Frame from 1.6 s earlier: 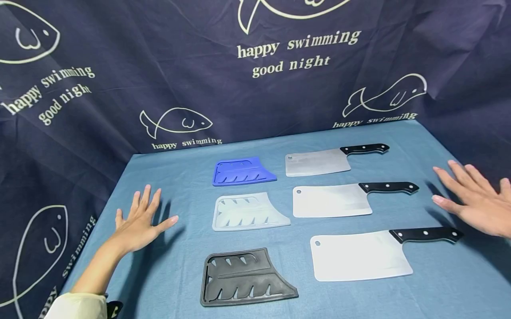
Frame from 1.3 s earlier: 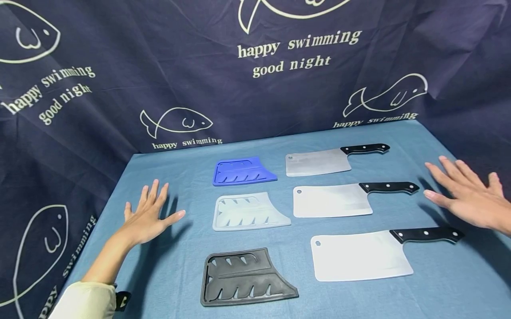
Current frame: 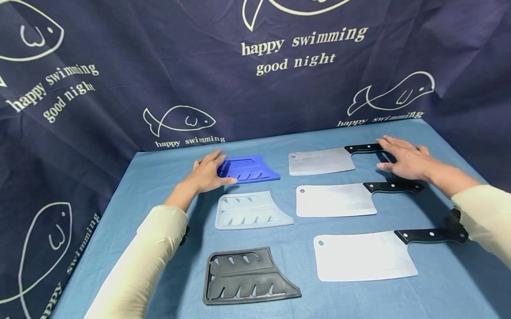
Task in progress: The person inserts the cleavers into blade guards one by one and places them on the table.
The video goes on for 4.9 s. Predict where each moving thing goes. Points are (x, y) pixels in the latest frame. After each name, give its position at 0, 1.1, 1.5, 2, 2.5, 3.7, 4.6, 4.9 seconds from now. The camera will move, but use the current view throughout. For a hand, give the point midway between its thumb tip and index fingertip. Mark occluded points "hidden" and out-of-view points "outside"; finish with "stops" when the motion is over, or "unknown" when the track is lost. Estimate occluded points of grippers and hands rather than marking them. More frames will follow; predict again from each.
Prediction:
blue blade guard: (244, 170) (247, 170) (248, 170) (248, 170) (249, 168) (246, 156) (250, 155) (250, 155)
black-handled steel cleaver: (333, 159) (333, 158) (332, 159) (332, 160) (334, 157) (356, 142) (350, 143) (350, 143)
left hand: (235, 167) (251, 171) (252, 169) (252, 170) (252, 168) (247, 158) (251, 157) (252, 156)
right hand: (382, 150) (367, 150) (364, 149) (366, 151) (377, 146) (411, 129) (404, 127) (404, 127)

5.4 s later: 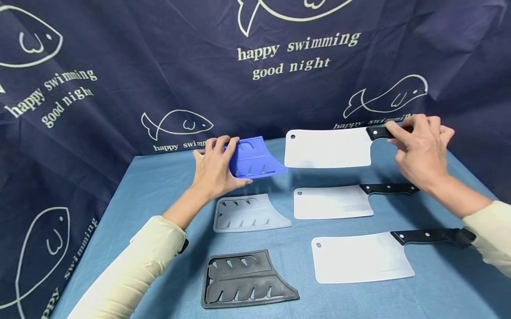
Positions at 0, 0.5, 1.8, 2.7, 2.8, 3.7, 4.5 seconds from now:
blue blade guard: (248, 159) (247, 167) (284, 162) (284, 162) (284, 162) (284, 169) (280, 171)
black-handled steel cleaver: (345, 146) (340, 153) (306, 155) (305, 155) (303, 156) (300, 164) (297, 167)
left hand: (249, 160) (250, 167) (285, 163) (285, 162) (285, 161) (285, 169) (283, 171)
right hand: (401, 129) (394, 133) (341, 140) (337, 141) (337, 141) (327, 153) (323, 157)

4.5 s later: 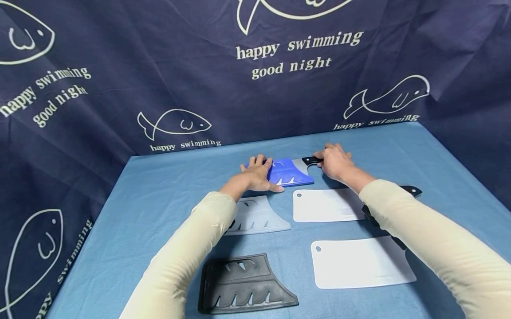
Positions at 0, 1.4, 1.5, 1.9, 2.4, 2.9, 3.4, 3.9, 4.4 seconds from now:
black-handled steel cleaver: (345, 203) (345, 203) (345, 203) (345, 203) (345, 203) (345, 203) (345, 203) (345, 203) (351, 192)
left hand: (283, 172) (261, 185) (260, 188) (256, 205) (257, 212) (260, 214) (259, 216) (258, 216) (254, 212)
right hand: (323, 158) (370, 166) (375, 168) (385, 178) (385, 182) (386, 186) (383, 189) (385, 191) (399, 183)

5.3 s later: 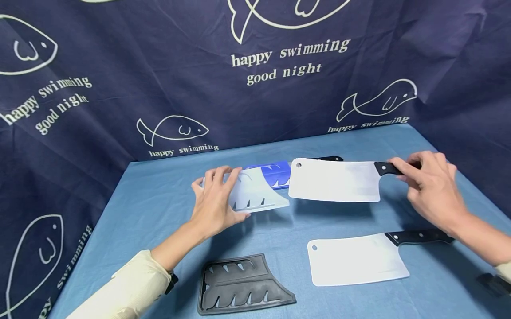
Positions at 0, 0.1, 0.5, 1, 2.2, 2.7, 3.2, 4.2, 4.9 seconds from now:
translucent white blade guard: (245, 191) (245, 191) (244, 191) (244, 195) (278, 195) (280, 196) (281, 201) (281, 211) (281, 213)
black-handled steel cleaver: (353, 180) (351, 181) (348, 180) (345, 184) (300, 191) (301, 192) (301, 196) (299, 207) (299, 210)
left hand: (250, 193) (251, 193) (249, 193) (250, 196) (283, 198) (285, 198) (286, 203) (286, 212) (287, 214)
right hand: (403, 169) (402, 170) (399, 168) (395, 169) (342, 178) (335, 179) (335, 184) (332, 194) (329, 197)

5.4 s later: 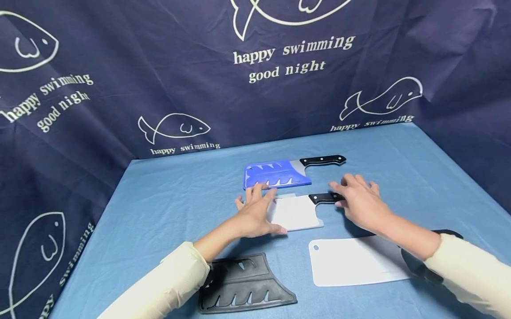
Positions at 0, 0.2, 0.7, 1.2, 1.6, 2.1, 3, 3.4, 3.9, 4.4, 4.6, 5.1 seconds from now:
black blade guard: (241, 284) (241, 284) (241, 284) (241, 284) (241, 284) (241, 284) (244, 282) (244, 278) (245, 258) (245, 237) stops
black-handled steel cleaver: (374, 257) (374, 257) (374, 257) (374, 257) (374, 257) (374, 257) (376, 257) (376, 253) (373, 231) (380, 220) (379, 222) (377, 224)
left hand: (287, 209) (283, 205) (262, 229) (251, 264) (250, 277) (250, 281) (250, 284) (251, 280) (251, 259) (249, 240) stops
right hand: (337, 193) (346, 193) (371, 211) (397, 227) (404, 235) (406, 241) (408, 241) (402, 231) (417, 218) (430, 206) (430, 209) (437, 215)

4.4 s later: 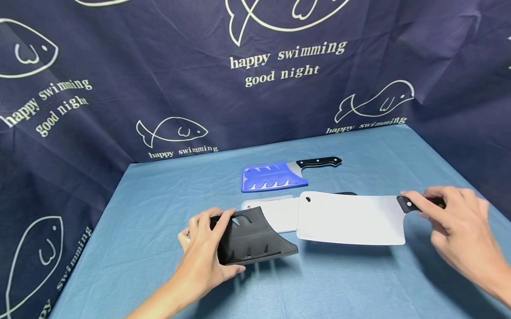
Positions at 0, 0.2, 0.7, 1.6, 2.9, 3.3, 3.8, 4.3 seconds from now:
black blade guard: (242, 237) (242, 236) (244, 234) (248, 228) (261, 229) (283, 230) (283, 228) (286, 246)
black-handled steel cleaver: (373, 218) (371, 220) (370, 222) (342, 216) (332, 216) (308, 224) (308, 221) (309, 239)
left hand: (246, 241) (245, 239) (247, 237) (251, 231) (269, 231) (288, 232) (288, 230) (290, 248)
right hand: (420, 204) (421, 207) (427, 212) (392, 202) (374, 203) (344, 214) (344, 209) (341, 227)

